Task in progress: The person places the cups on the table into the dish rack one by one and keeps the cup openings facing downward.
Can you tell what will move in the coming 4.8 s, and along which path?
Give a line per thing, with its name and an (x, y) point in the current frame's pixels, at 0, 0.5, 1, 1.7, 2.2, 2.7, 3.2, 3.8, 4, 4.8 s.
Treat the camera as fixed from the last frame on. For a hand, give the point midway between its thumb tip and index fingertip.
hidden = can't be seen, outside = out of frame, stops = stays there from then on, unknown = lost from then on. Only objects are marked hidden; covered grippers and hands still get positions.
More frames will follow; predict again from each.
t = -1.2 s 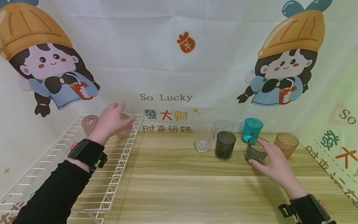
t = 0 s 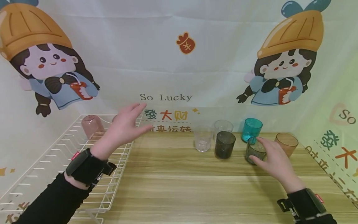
smoky gray faceted glass: (255, 151) (255, 151) (255, 151) (255, 151) (254, 154) (249, 153) (238, 150) (224, 141) (222, 138) (215, 132)
left hand: (147, 114) (154, 117) (158, 124) (170, 135) (177, 140) (181, 144) (186, 143) (188, 141) (188, 139) (189, 135)
right hand: (244, 145) (243, 145) (241, 147) (242, 149) (244, 151) (239, 151) (231, 150) (222, 145) (221, 143) (219, 137)

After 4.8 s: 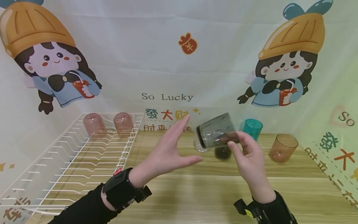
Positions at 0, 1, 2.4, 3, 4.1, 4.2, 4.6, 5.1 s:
smoky gray faceted glass: (216, 131) (211, 131) (206, 134) (195, 133) (165, 126) (162, 126) (150, 125) (139, 122)
left hand: (190, 134) (194, 130) (190, 132) (179, 130) (152, 124) (149, 124) (139, 123) (129, 120)
right hand: (219, 136) (214, 137) (218, 137) (226, 139) (240, 145) (241, 145) (242, 145) (245, 147)

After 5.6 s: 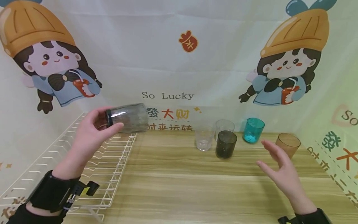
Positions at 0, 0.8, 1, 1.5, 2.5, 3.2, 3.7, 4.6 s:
smoky gray faceted glass: (127, 119) (114, 121) (111, 123) (107, 130) (100, 136) (91, 139) (89, 140) (87, 140)
left hand: (119, 117) (107, 117) (105, 118) (106, 123) (101, 131) (92, 133) (91, 135) (89, 135)
right hand: (250, 149) (253, 151) (253, 152) (254, 154) (258, 152) (265, 149) (269, 146) (272, 140)

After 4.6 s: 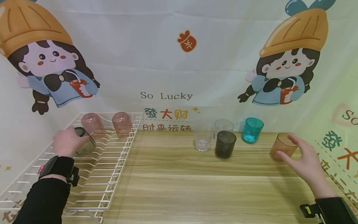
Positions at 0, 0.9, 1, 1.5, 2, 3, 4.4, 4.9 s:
left hand: (87, 136) (86, 133) (86, 132) (89, 128) (89, 126) (98, 124) (124, 129) (134, 129)

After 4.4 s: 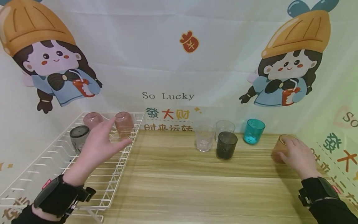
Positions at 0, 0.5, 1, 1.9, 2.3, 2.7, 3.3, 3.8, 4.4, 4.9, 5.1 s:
tall translucent pinkish-amber cup: (285, 149) (285, 149) (286, 148) (277, 137) (268, 132) (259, 129) (241, 125) (228, 123) (214, 125) (206, 126) (205, 127)
left hand: (126, 128) (135, 129) (146, 128) (160, 126) (165, 125) (168, 123) (173, 123) (176, 124) (182, 126) (186, 127) (187, 127)
right hand: (269, 144) (270, 146) (272, 146) (264, 138) (257, 134) (249, 133) (237, 131) (227, 131) (218, 132) (212, 135) (211, 135)

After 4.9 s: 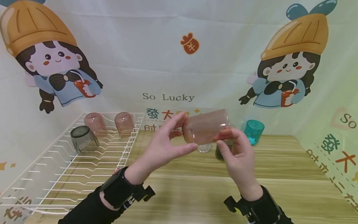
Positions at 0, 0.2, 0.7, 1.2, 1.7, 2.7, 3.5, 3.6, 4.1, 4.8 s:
tall translucent pinkish-amber cup: (206, 127) (205, 128) (203, 129) (201, 131) (199, 129) (186, 132) (168, 128) (167, 128) (156, 127) (141, 124)
left hand: (186, 128) (187, 127) (187, 127) (184, 128) (182, 127) (171, 128) (156, 125) (155, 124) (146, 124) (133, 120)
right hand: (212, 135) (211, 135) (208, 137) (205, 137) (209, 136) (217, 142) (222, 144) (223, 144) (226, 145) (228, 146)

